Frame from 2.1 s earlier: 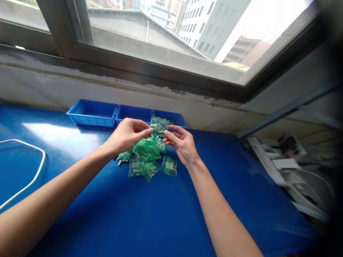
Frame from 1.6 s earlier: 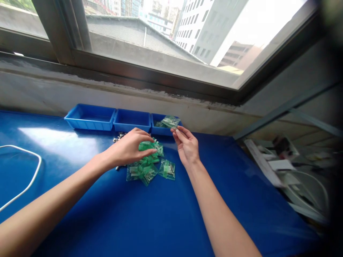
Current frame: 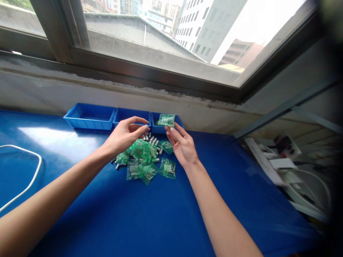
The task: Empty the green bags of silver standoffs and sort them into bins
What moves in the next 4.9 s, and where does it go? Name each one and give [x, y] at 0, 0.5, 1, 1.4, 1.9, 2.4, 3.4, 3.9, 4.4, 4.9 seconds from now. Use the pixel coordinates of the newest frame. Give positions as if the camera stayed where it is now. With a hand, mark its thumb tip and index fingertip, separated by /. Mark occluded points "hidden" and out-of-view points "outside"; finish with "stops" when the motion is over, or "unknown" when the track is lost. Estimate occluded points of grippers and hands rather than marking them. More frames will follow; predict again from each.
green bag of standoffs: [167, 147] [167, 147] [169, 139] [158, 135] [161, 129] [164, 123] [164, 123] hidden hidden hidden
green bag of standoffs: [167, 168] [167, 168] [167, 168] [167, 168] [167, 168] [167, 169] [158, 138] [164, 122] stops
green bag of standoffs: [148, 173] [148, 173] [148, 173] [148, 173] [148, 173] [148, 173] [148, 173] [148, 173] [146, 170] [150, 152]
left hand: [153, 126]/[150, 124] [155, 131]/[153, 134] [154, 132]/[153, 134] [156, 137]/[154, 132] [150, 132]/[149, 127] [151, 135]/[150, 136] [157, 139]/[155, 137] [153, 133]/[152, 129] [148, 134]/[147, 136] [149, 133]/[148, 135]
right hand: [170, 130]/[172, 124] [165, 150]/[157, 138] [166, 141]/[163, 134] [156, 141]/[160, 136] [165, 133]/[167, 130] [164, 167]/[166, 154] [161, 141]/[160, 141] [169, 129]/[171, 126] [147, 176]/[142, 148] [156, 150]/[149, 143]

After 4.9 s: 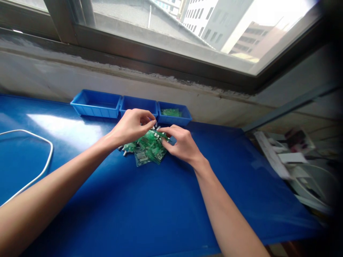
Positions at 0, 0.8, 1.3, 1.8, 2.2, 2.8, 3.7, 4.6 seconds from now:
green bag of standoffs: [158, 141] [166, 118] [172, 112] [172, 112] [172, 112] [172, 112] [172, 112] hidden
green bag of standoffs: hidden [157, 152] [157, 152] [157, 152] [161, 140] [163, 131] [163, 123] [171, 110]
left hand: [158, 122]/[156, 124] [166, 120]/[158, 120] [158, 139]/[161, 128] [138, 159]/[154, 133] [142, 150]/[156, 130] [157, 134]/[156, 126] [162, 124]/[155, 127] [148, 140]/[153, 130]
right hand: [164, 139]/[157, 133] [171, 124]/[170, 121] [178, 111]/[181, 109] [155, 170]/[153, 143] [157, 148]/[155, 134] [164, 132]/[166, 118] [169, 127]/[171, 127] [176, 120]/[177, 115]

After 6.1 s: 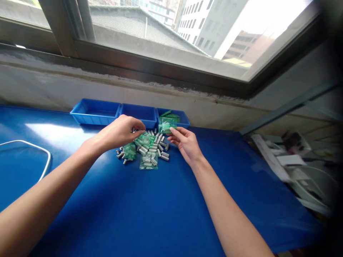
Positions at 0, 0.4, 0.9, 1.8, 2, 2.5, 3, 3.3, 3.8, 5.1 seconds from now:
green bag of standoffs: [168, 125] [173, 116] [169, 117] [169, 117] hidden hidden hidden hidden hidden hidden
green bag of standoffs: hidden hidden hidden [176, 131] [177, 117] [168, 116] [170, 117] [170, 117] hidden hidden
green bag of standoffs: [145, 141] [145, 141] [145, 141] [145, 139] [145, 139] [147, 141] [145, 141] [147, 141] [157, 131] [170, 117]
left hand: [144, 132]/[145, 132] [139, 144]/[139, 130] [142, 139]/[139, 128] [145, 141]/[144, 133] [149, 143]/[148, 136] [152, 144]/[153, 138] [148, 149]/[150, 135] [143, 142]/[150, 136] [161, 134]/[148, 140] [144, 153]/[139, 147]
right hand: [170, 129]/[171, 131] [177, 128]/[181, 119] [178, 127]/[184, 117] [173, 129]/[179, 123] [173, 119]/[179, 112] [173, 116]/[170, 113] [155, 147]/[152, 136] [154, 149]/[150, 136] [161, 136]/[161, 134] [152, 169]/[152, 150]

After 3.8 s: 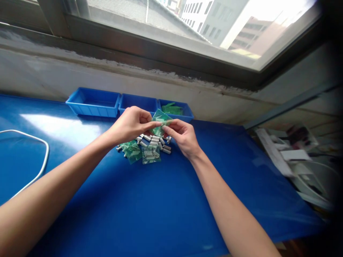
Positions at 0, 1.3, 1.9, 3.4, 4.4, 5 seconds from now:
green bag of standoffs: [160, 122] [174, 107] [174, 107] hidden hidden hidden
green bag of standoffs: [151, 155] [152, 154] [160, 131] [175, 110] hidden hidden
green bag of standoffs: [132, 152] [132, 152] [145, 137] [155, 124] [192, 101] [171, 108]
left hand: [165, 125]/[150, 132] [146, 146]/[141, 139] [151, 130]/[154, 122] [159, 124]/[156, 112] [163, 124]/[164, 121] [163, 125]/[164, 125]
right hand: [164, 128]/[164, 126] [153, 162]/[154, 142] [161, 136]/[166, 128] [168, 122]/[166, 118] [195, 104]/[197, 101] [177, 110]/[174, 107]

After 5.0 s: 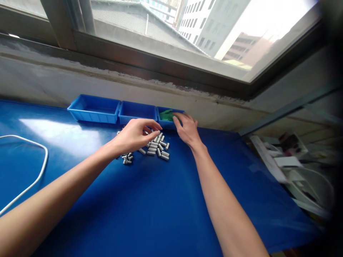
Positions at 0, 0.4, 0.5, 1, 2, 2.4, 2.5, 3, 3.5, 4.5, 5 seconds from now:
blue plastic bin: [94, 110] [94, 110] [94, 110] [94, 110] [94, 110] [94, 110] [94, 110] [94, 110] [94, 110] [107, 110] [105, 110]
small silver standoff: hidden hidden hidden hidden hidden [122, 131] [121, 131] [119, 126] [113, 117] [110, 111] [108, 108]
left hand: [161, 132]/[162, 132] [159, 133]/[160, 133] [158, 133]/[159, 133] [128, 133]/[131, 128] [122, 134]/[125, 132] [123, 133]/[122, 131] [122, 132]/[121, 127] [118, 124]/[117, 113] [108, 113]/[107, 108] [126, 120]/[132, 111] [123, 130]/[126, 126]
right hand: [175, 117]/[172, 115] [176, 117]/[174, 112] [178, 118]/[176, 112] [150, 135]/[149, 130] [147, 136]/[145, 133] [138, 137]/[135, 135] [138, 136]/[135, 135] [137, 143]/[133, 141] stops

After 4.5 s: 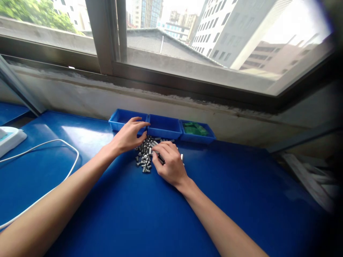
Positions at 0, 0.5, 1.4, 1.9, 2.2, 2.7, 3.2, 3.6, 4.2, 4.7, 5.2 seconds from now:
small silver standoff: hidden hidden hidden [139, 145] [140, 144] [140, 139] [133, 122] stops
small silver standoff: hidden hidden hidden hidden hidden hidden hidden hidden [139, 148] [138, 147] [137, 138]
left hand: [146, 131]/[151, 123] [143, 140]/[145, 136] [139, 145]/[142, 142] [137, 150]/[141, 147] [139, 147]/[142, 141] [141, 136]/[142, 132] [133, 121]/[134, 118] [142, 154]/[142, 149] [137, 154]/[143, 148] [137, 151]/[143, 146] [138, 136]/[137, 132]
right hand: [156, 153]/[151, 152] [155, 152]/[151, 151] [155, 153]/[150, 151] [154, 153]/[150, 152] [154, 153]/[150, 152] [153, 154]/[149, 152] [154, 153]/[150, 152] [153, 154]/[149, 152] [141, 173]/[136, 165] [139, 166]/[134, 165] [136, 175]/[139, 176]

